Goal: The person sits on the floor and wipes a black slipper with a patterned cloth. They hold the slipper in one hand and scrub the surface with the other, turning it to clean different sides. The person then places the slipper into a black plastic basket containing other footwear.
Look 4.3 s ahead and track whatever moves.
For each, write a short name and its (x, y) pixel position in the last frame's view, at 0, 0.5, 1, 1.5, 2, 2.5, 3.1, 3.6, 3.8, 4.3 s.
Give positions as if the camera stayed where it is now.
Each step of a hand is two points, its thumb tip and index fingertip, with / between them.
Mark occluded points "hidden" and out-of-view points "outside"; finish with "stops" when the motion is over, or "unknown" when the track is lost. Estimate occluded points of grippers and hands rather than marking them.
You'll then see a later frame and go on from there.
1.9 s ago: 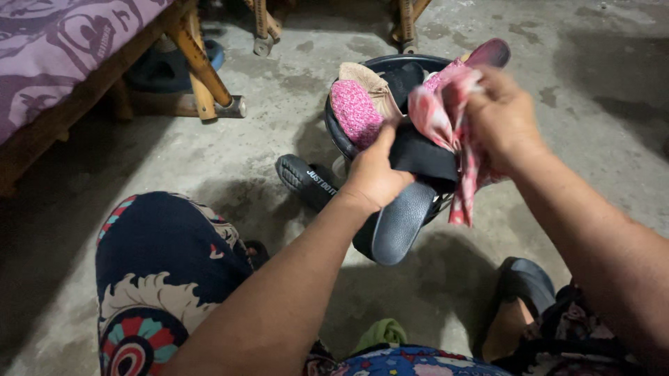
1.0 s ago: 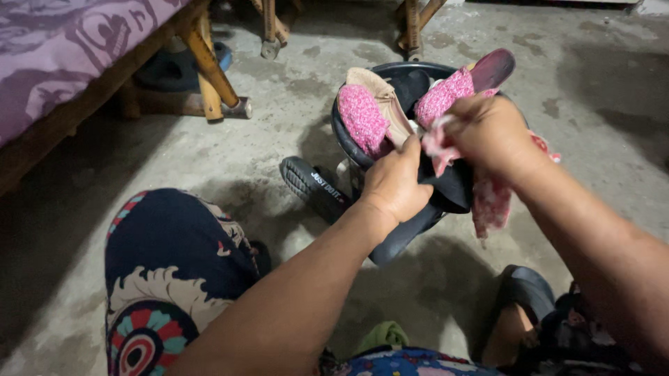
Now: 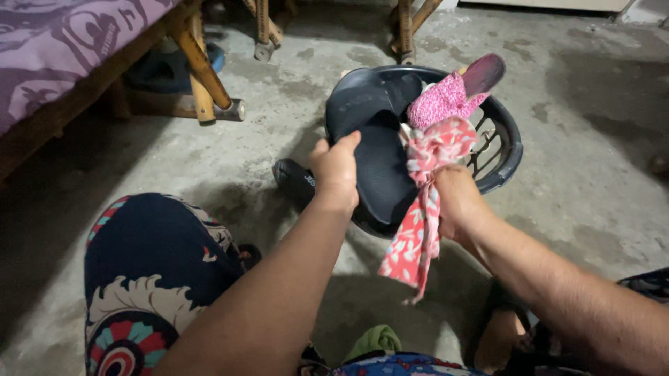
black slide slipper: (374, 155) (342, 141) (352, 131) (342, 135) (331, 129) (399, 168) (362, 157) (410, 200) (410, 204) (423, 208)
red and white patterned cloth: (426, 183) (404, 176) (360, 189) (383, 215) (409, 216) (436, 189) (393, 206) (465, 173) (479, 176) (435, 141)
left hand: (356, 131)/(349, 130) (313, 138)/(316, 148) (328, 148)/(351, 155) (316, 138)/(326, 154) (314, 128)/(295, 139) (385, 151)/(374, 133) (344, 141)/(331, 144) (407, 179)/(400, 164) (410, 192)/(408, 154) (407, 198)/(404, 174)
right hand: (429, 158)/(420, 163) (418, 152)/(413, 137) (377, 188)/(379, 169) (389, 189)/(383, 183) (417, 176)/(409, 174) (442, 148)/(437, 137) (402, 185)/(395, 180) (468, 130)/(467, 125) (467, 129)/(459, 119) (442, 141)/(431, 132)

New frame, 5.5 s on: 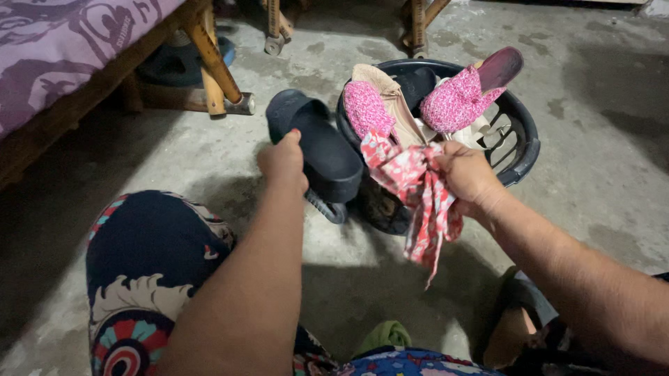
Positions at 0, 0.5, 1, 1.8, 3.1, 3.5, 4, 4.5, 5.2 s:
black slide slipper: (316, 144) (324, 189) (270, 240) stops
red and white patterned cloth: (418, 190) (426, 178) (418, 175) (412, 182) (462, 180) (426, 248) (412, 264) (456, 212) (485, 181)
beige slip-on shoe: (394, 106) (394, 106) (394, 106) (394, 106) (419, 130) (433, 172) (411, 174) (403, 152) (420, 188)
left hand: (296, 131)/(284, 142) (323, 167)/(311, 163) (333, 163)/(322, 161) (380, 150)/(379, 155) (414, 149)/(422, 150) (417, 165)/(415, 166) (403, 175)/(402, 167) (394, 156)/(395, 141) (423, 183)/(432, 151)
right hand: (433, 158)/(427, 161) (441, 148)/(433, 147) (422, 147)/(418, 135) (416, 152)/(417, 142) (495, 151)/(485, 157) (439, 205)/(426, 206) (408, 221)/(397, 215) (475, 161)/(470, 163) (512, 136)/(501, 135)

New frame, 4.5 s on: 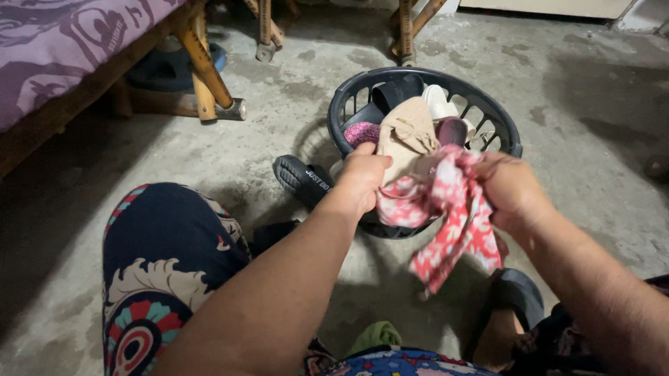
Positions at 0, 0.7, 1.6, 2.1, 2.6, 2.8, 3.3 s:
red and white patterned cloth: (452, 211) (479, 182) (455, 209) (474, 195) (468, 205) (483, 184) (447, 172)
beige slip-on shoe: (406, 149) (425, 181) (422, 156) (423, 189) (412, 217) (419, 208) (420, 226)
left hand: (392, 158)/(393, 144) (420, 183)/(429, 153) (411, 164)/(415, 134) (419, 190)/(434, 156) (432, 197)/(449, 189) (427, 191)/(448, 190) (434, 206)/(454, 182)
right hand: (469, 162)/(465, 163) (503, 139)/(492, 138) (456, 176)/(454, 173) (487, 149)/(485, 146) (480, 155)/(466, 148) (498, 134)/(492, 136) (451, 155)/(452, 143)

